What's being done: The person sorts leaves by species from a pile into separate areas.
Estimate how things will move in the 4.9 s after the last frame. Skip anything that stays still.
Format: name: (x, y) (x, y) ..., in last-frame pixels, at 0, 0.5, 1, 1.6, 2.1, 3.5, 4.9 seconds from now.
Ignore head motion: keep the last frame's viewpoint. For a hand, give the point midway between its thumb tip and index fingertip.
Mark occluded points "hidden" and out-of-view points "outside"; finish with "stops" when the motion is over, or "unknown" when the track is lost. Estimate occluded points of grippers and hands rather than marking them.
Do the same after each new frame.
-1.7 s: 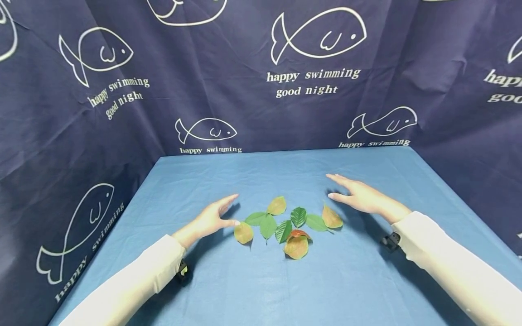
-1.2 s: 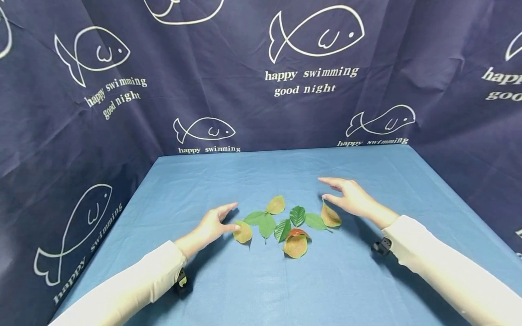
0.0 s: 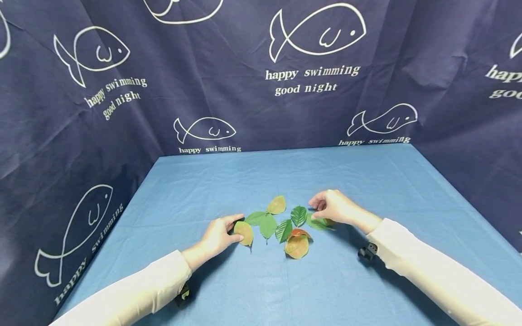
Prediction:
light green smooth leaf: (316, 223) (316, 221) (316, 221) (316, 223) (317, 221) (314, 206) (312, 167)
right hand: (316, 212) (317, 217) (317, 218) (319, 219) (318, 215) (321, 198) (324, 162)

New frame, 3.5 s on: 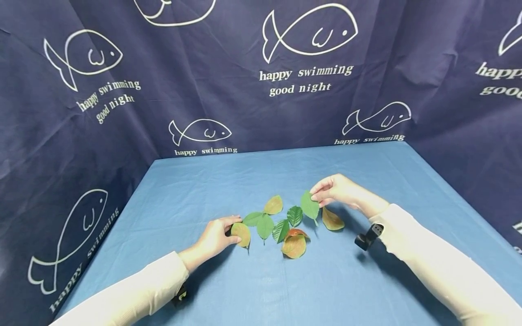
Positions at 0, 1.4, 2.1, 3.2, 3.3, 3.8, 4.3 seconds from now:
light green smooth leaf: (310, 206) (307, 166) (314, 158) (324, 159) stops
right hand: (317, 197) (319, 162) (327, 156) (336, 156) (336, 157) (338, 158) (342, 158)

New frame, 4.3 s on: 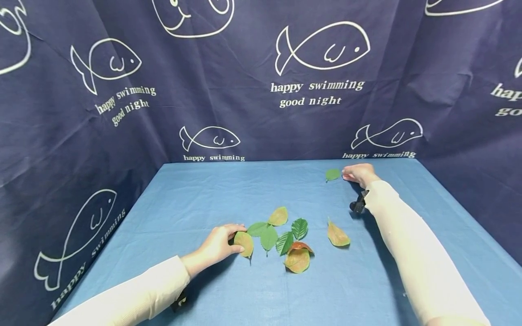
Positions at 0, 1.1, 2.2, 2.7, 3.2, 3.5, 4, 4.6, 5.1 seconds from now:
right hand: (350, 171) (344, 166) (328, 175) (323, 181) (324, 184) (321, 188) (315, 199) (311, 208) (309, 214)

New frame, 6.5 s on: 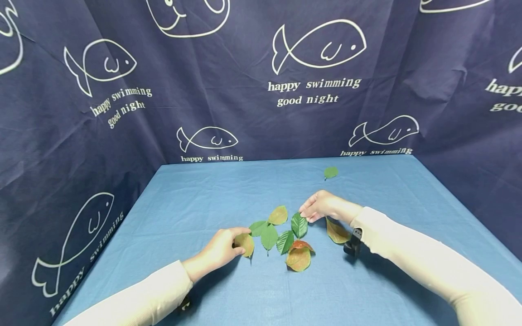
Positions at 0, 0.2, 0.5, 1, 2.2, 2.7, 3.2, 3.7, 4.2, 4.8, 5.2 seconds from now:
dark green ribbed leaf: (299, 225) (299, 224) (299, 221) (300, 211) (299, 194) (301, 191) (302, 189) (301, 189) (304, 186) (310, 166) (313, 161)
right hand: (306, 215) (306, 215) (307, 212) (309, 202) (310, 189) (312, 186) (313, 186) (312, 186) (316, 183) (322, 164) (325, 158)

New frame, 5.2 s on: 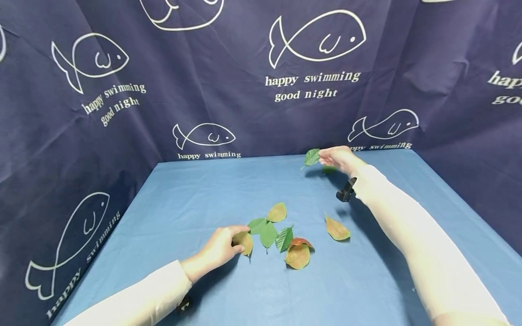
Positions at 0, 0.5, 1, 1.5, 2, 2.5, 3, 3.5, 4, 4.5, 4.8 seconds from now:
dark green ribbed leaf: (312, 158) (312, 163) (316, 164) stops
right hand: (323, 155) (323, 159) (328, 162) (329, 162) (340, 160) (344, 161) (339, 162) (332, 162) (326, 165) (311, 176) (301, 187)

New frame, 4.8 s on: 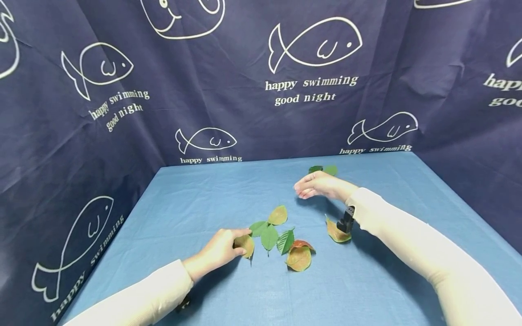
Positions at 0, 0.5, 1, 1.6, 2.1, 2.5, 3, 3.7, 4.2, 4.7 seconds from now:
dark green ribbed leaf: (285, 241) (285, 241) (285, 241) (285, 241) (286, 241) (283, 239) (283, 237) (283, 231) (279, 220) (282, 207)
right hand: (301, 189) (296, 202) (293, 214) (292, 229) (293, 232) (293, 233) (295, 232) (296, 229) (296, 228) (298, 216)

